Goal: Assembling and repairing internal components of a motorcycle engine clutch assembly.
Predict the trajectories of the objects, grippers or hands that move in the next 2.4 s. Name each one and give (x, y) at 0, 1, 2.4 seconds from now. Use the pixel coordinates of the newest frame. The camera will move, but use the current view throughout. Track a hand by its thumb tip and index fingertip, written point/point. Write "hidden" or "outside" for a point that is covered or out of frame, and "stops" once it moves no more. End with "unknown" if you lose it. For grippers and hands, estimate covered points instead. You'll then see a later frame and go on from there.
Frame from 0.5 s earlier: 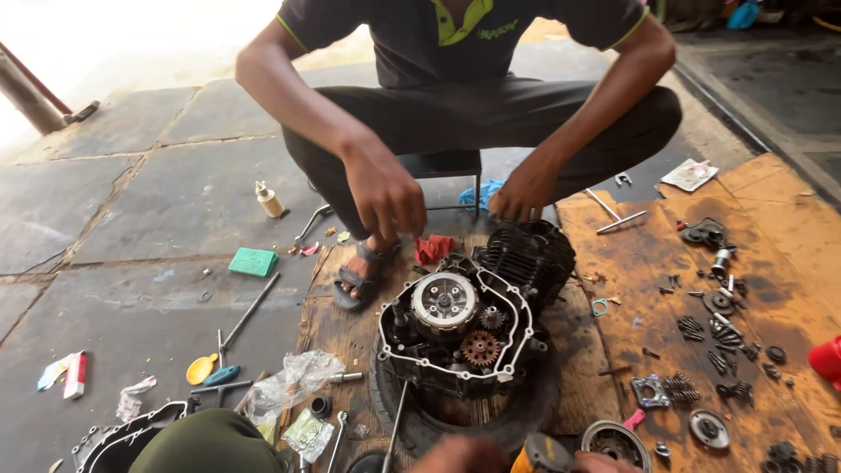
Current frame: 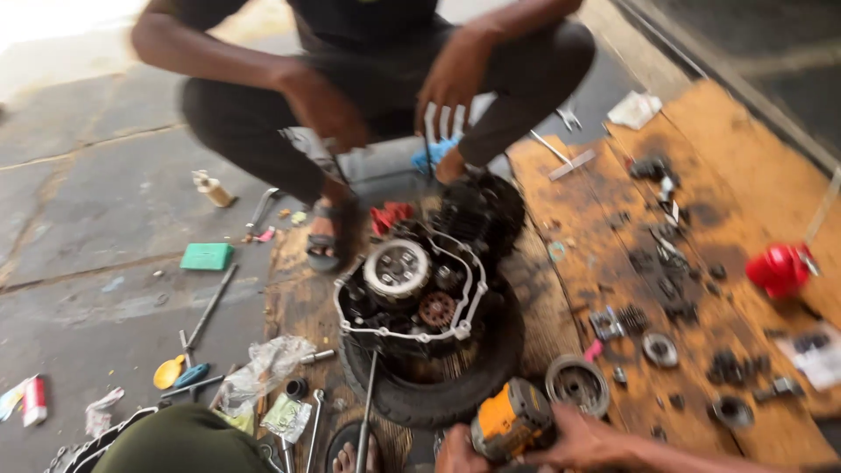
yellow and black cordless impact wrench: (510, 420) (509, 444) (601, 393)
left hand: outside/(477, 459) outside/(504, 470) (473, 391)/(475, 397)
right hand: (533, 465)/(532, 439) outside/(560, 446) (633, 431)/(634, 392)

